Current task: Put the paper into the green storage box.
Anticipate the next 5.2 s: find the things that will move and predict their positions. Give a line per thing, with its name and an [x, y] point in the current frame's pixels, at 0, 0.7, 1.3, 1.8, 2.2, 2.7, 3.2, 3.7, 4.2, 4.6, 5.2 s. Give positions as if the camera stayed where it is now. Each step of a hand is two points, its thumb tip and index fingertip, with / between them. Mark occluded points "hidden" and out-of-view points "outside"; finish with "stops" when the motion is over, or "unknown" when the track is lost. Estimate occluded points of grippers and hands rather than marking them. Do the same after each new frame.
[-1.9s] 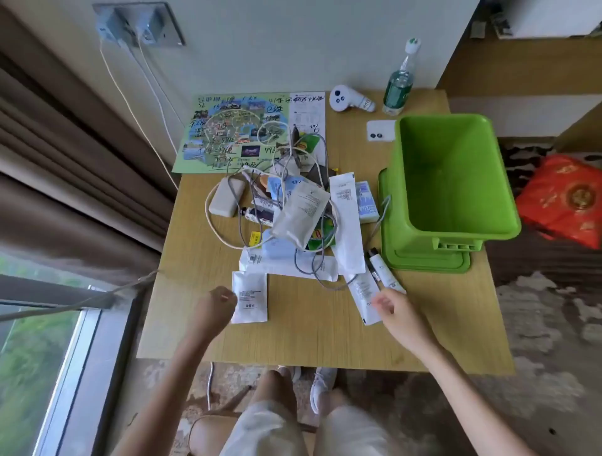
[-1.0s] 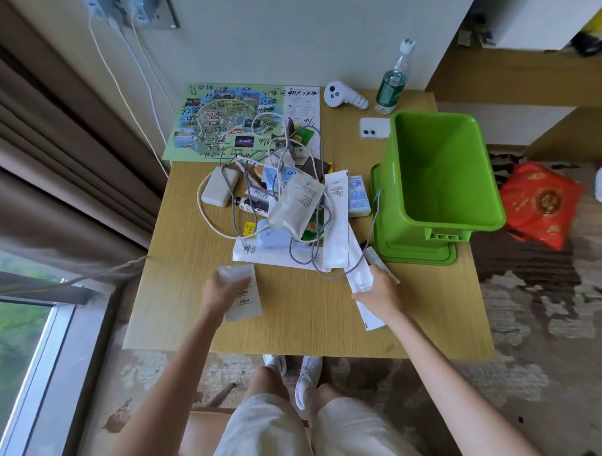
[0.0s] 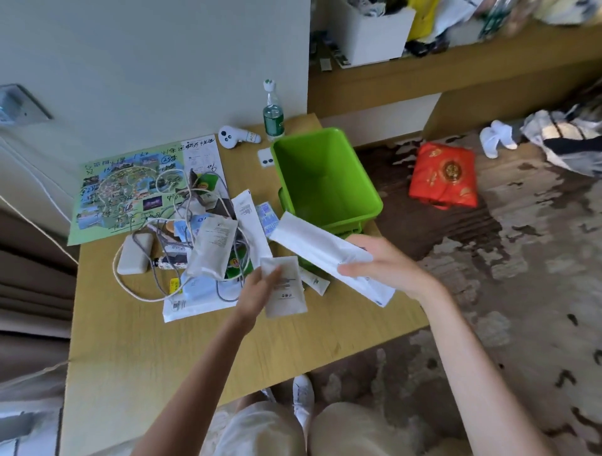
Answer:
small white paper sachet: [283, 286] [207, 273] hidden hidden hidden hidden hidden hidden hidden hidden hidden
long white paper packet: [332, 258] [218, 257] [221, 257] [219, 259] [219, 216] [293, 168] [316, 188] [317, 201] stops
wide white paper pouch: [213, 246] [213, 246] [225, 236] [206, 231] [224, 200] [276, 157] [297, 165] [300, 192] [300, 192] [300, 192] hidden
long white paper packet: [252, 226] [252, 226] [249, 231] [246, 214] [249, 163] [326, 180] hidden hidden hidden hidden hidden
blue and white wipe packets: [188, 228] [188, 228] [188, 228] [188, 228] [188, 228] [188, 228] [188, 228] [188, 228] [188, 228] [188, 228] [200, 229]
left hand: [282, 266]/[286, 269] [218, 242]/[216, 241] [221, 240]/[202, 238] [217, 241]/[202, 239] [211, 191]/[203, 192] [287, 136]/[268, 142] [323, 161]/[294, 152] [280, 173]/[277, 169] [229, 263]/[227, 248] [217, 264]/[222, 249] [192, 229]/[175, 229]
right hand: [337, 269]/[353, 265] [253, 251]/[257, 255] [255, 247]/[266, 245] [255, 230]/[261, 233] [262, 180]/[267, 187] [336, 185]/[342, 173] [352, 182]/[356, 156] [351, 180]/[355, 157] [250, 221]/[245, 214] [247, 248]/[247, 243] [209, 227]/[218, 221]

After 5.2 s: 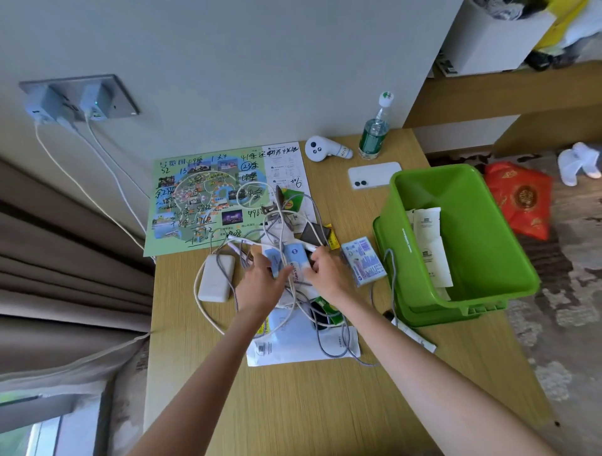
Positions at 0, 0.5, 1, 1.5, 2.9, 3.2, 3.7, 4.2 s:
blue and white wipe packets: [293, 262] [301, 254] [286, 239] [285, 235] [351, 266] [345, 264] [439, 193] [442, 266]
blue pocket tissue pack: [363, 260] [363, 260] [363, 260] [363, 260] [366, 249] [362, 245] [461, 180] [442, 240]
white tube with black cap: [246, 242] [246, 242] hidden hidden [284, 244] [294, 238] [346, 214] [397, 215]
white cable: [215, 325] [211, 324] [202, 329] [201, 332] [193, 329] stops
left hand: [289, 265]/[266, 260] [268, 259]/[263, 256] [255, 264]/[250, 268] [257, 262]/[251, 269] [292, 262]/[290, 258] [294, 240]/[281, 247] [351, 221]/[347, 236] [412, 220]/[396, 227]
right hand: [306, 264]/[314, 257] [307, 257]/[307, 254] [286, 238]/[290, 237] [283, 237]/[291, 225] [346, 264]/[353, 256] [342, 263]/[354, 248] [434, 195]/[448, 177] [465, 227]/[479, 200]

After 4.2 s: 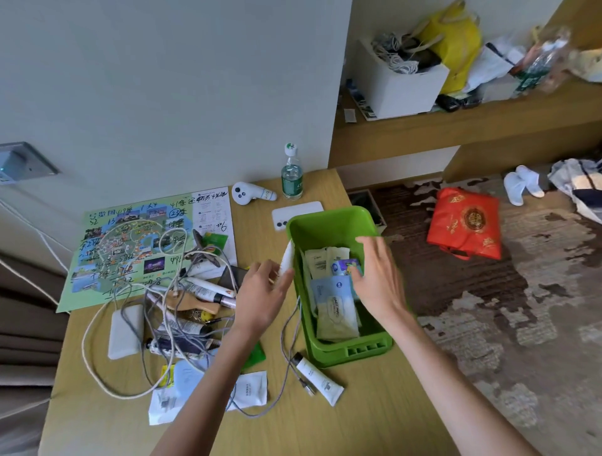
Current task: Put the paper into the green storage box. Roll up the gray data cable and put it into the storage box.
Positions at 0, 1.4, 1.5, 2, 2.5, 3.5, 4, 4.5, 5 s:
white tube with black cap: [286, 260] [353, 332] [353, 332] [353, 332] [353, 332] hidden hidden hidden hidden
gray data cable: [268, 400] [268, 400] [268, 400] [282, 385] [261, 317] [229, 14] outside outside outside
left hand: [291, 267]/[282, 273] [270, 405]/[264, 401] [271, 430]/[263, 412] [255, 409]/[257, 410] [211, 354]/[225, 354] outside unknown
right hand: [351, 268]/[359, 241] [294, 374]/[276, 373] [296, 376]/[274, 370] [296, 360]/[282, 334] [270, 338]/[269, 327] [228, 98]/[213, 118] outside unknown

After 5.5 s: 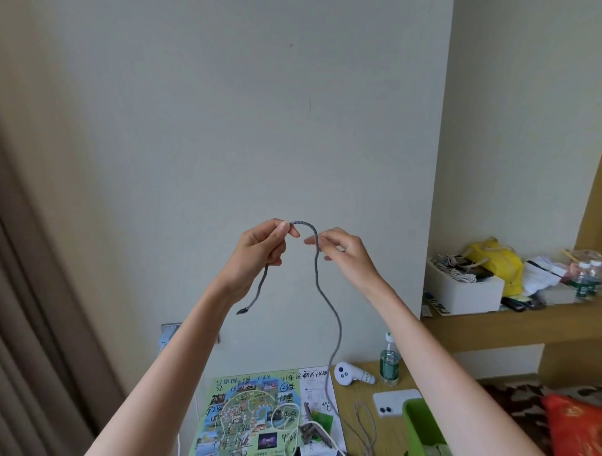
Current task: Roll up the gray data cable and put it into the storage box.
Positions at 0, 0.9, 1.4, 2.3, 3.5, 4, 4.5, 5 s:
gray data cable: [309, 227] [273, 234] [261, 278] [295, 262] [257, 266] [292, 303] [286, 274] [293, 272]
left hand: [286, 223]/[296, 238] [241, 222]/[257, 224] [238, 231]/[262, 234] [293, 256]/[304, 262] [262, 251]/[254, 265] [314, 286]/[304, 302] [287, 266]/[302, 270] [298, 260]/[305, 273]
right hand: [317, 239]/[307, 244] [317, 260]/[312, 282] [329, 310]/[330, 307] [320, 267]/[318, 284] [313, 310]/[316, 317] [306, 279]/[310, 264] [320, 275]/[313, 297] [301, 275]/[305, 308]

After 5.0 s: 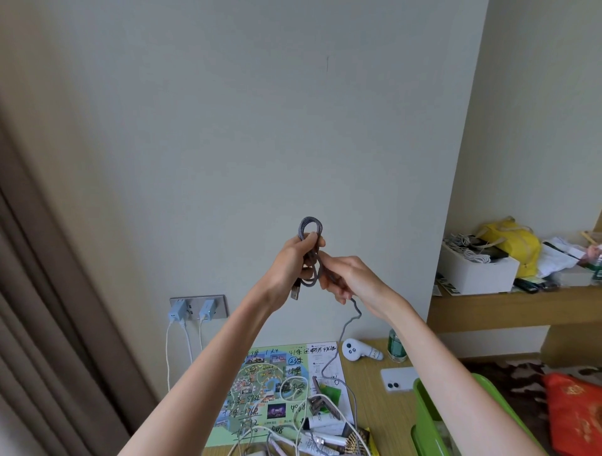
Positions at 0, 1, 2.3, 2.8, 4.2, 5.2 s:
gray data cable: [309, 247] [317, 272] [311, 243] [288, 246] [299, 264] [279, 253]
left hand: [315, 235]/[322, 248] [342, 252]/[329, 271] [319, 222]/[321, 241] [292, 227]/[290, 248] [301, 243]/[318, 258] [275, 229]/[286, 249]
right hand: [318, 250]/[322, 285] [338, 242]/[340, 256] [327, 259]/[330, 290] [353, 265]/[363, 286] [346, 271]/[357, 291] [355, 320]/[365, 332]

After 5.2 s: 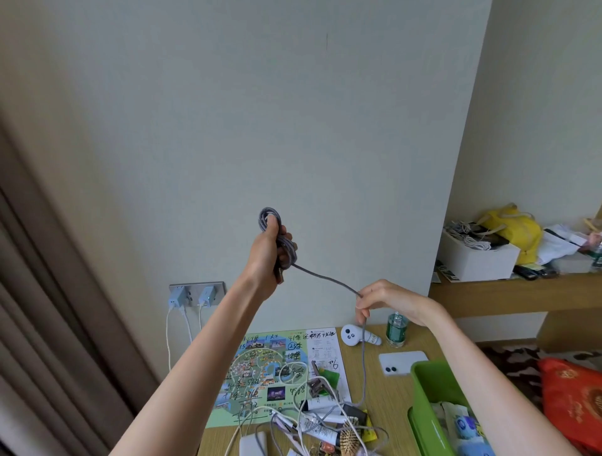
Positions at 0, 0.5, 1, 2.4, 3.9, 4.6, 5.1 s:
gray data cable: [277, 238] [301, 274] [317, 278] [291, 402] outside [278, 454] [262, 421]
left hand: [272, 214]/[284, 234] [313, 252]/[315, 272] [327, 262]/[326, 280] [296, 384]/[299, 399] [290, 442]/[315, 442] [284, 436]/outside [269, 435]/[268, 446]
right hand: [354, 305]/[363, 317] [339, 259]/[333, 270] [337, 249]/[338, 264] [359, 454]/[356, 451] [320, 447]/outside outside [337, 429]/[334, 434]

